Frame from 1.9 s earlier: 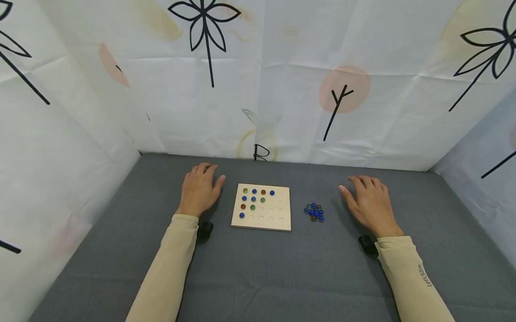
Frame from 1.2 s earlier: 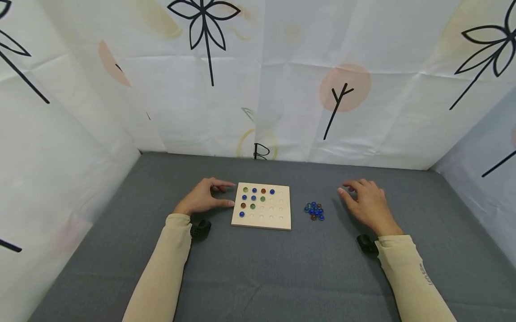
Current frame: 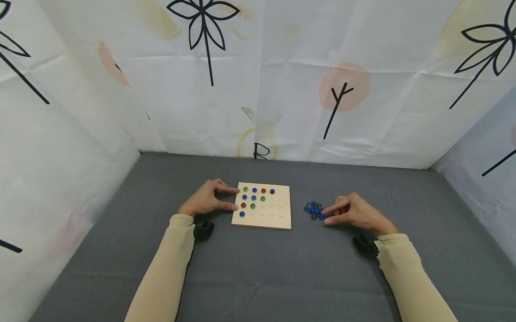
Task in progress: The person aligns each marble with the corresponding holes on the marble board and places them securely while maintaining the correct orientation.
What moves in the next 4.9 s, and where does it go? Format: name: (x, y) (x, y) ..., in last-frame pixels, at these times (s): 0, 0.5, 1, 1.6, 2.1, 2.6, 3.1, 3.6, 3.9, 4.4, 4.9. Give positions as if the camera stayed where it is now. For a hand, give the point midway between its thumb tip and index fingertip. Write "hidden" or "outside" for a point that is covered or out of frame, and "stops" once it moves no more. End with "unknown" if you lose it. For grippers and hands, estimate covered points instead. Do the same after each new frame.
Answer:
blue glass marble: (321, 216) (321, 217) (321, 215) (320, 211) (317, 212) (314, 211) (306, 209) (280, 210) (266, 210) (257, 210) (253, 212)
right hand: (325, 219) (322, 220) (321, 218) (319, 214) (318, 215) (315, 213) (306, 213) (278, 215) (265, 213) (254, 213) (250, 214)

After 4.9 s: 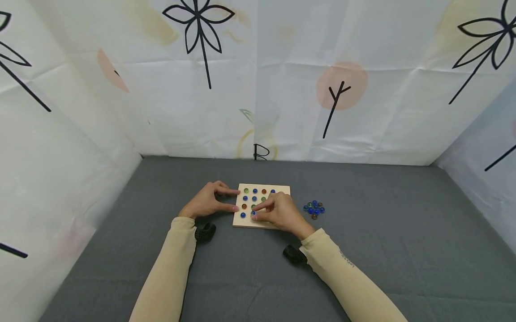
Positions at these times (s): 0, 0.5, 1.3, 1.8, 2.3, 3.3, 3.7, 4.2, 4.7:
right hand: (250, 215) (250, 216) (260, 211) (287, 209) (311, 208) (314, 219) stops

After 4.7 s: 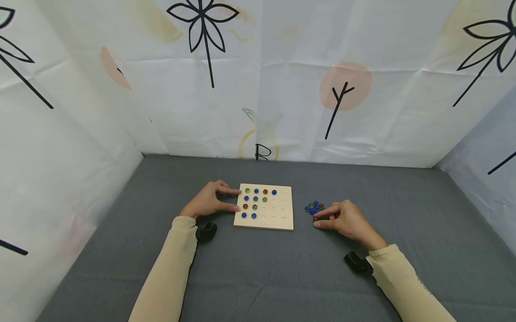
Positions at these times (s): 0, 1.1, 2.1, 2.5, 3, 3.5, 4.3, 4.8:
amber glass marble: (315, 219) (314, 212) (287, 204) (271, 203) (265, 203) stops
right hand: (315, 222) (313, 216) (286, 209) (269, 206) (262, 205) stops

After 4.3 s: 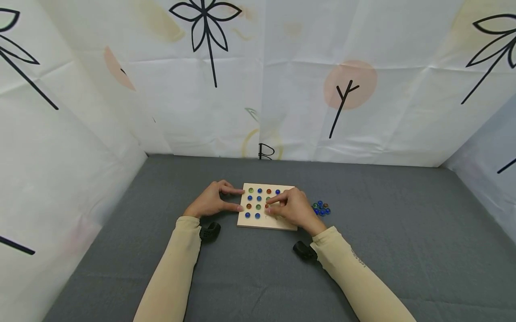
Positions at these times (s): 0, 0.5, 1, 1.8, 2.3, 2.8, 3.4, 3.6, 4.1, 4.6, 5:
blue glass marble: (328, 211) (328, 211) (328, 211) (328, 211) (328, 211) (328, 211) (328, 211) (328, 211) (326, 212) (326, 209) (312, 208)
right hand: (265, 208) (265, 207) (273, 207) (306, 208) (321, 210) (331, 211) (330, 212) (329, 213) (327, 214) (326, 211) (312, 211)

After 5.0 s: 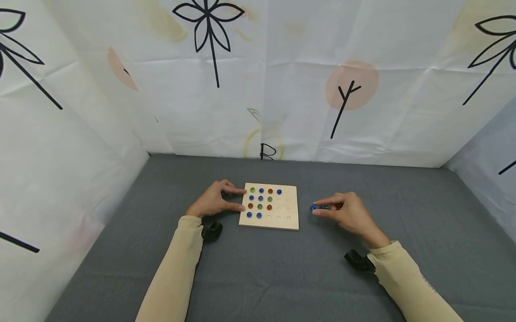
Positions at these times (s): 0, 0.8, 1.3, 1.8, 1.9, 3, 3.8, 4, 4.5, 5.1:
blue glass marble: (314, 207) (278, 211) (269, 214) stops
right hand: (314, 211) (276, 214) (267, 216) (267, 217) (267, 217) (269, 215) (298, 212) (305, 211) (320, 212) (323, 216)

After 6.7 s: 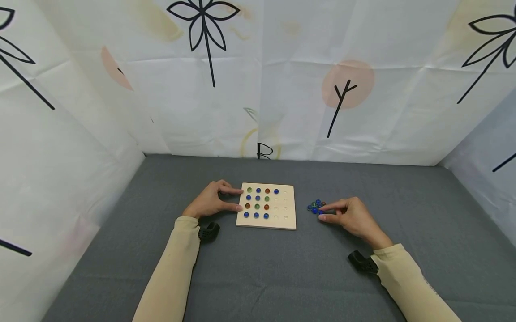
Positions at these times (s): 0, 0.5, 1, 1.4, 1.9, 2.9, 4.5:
blue glass marble: (320, 213) (320, 211) (316, 205) (307, 203) (291, 199) (276, 196) (276, 197)
right hand: (320, 215) (320, 214) (315, 208) (306, 206) (290, 202) (275, 198) (273, 199)

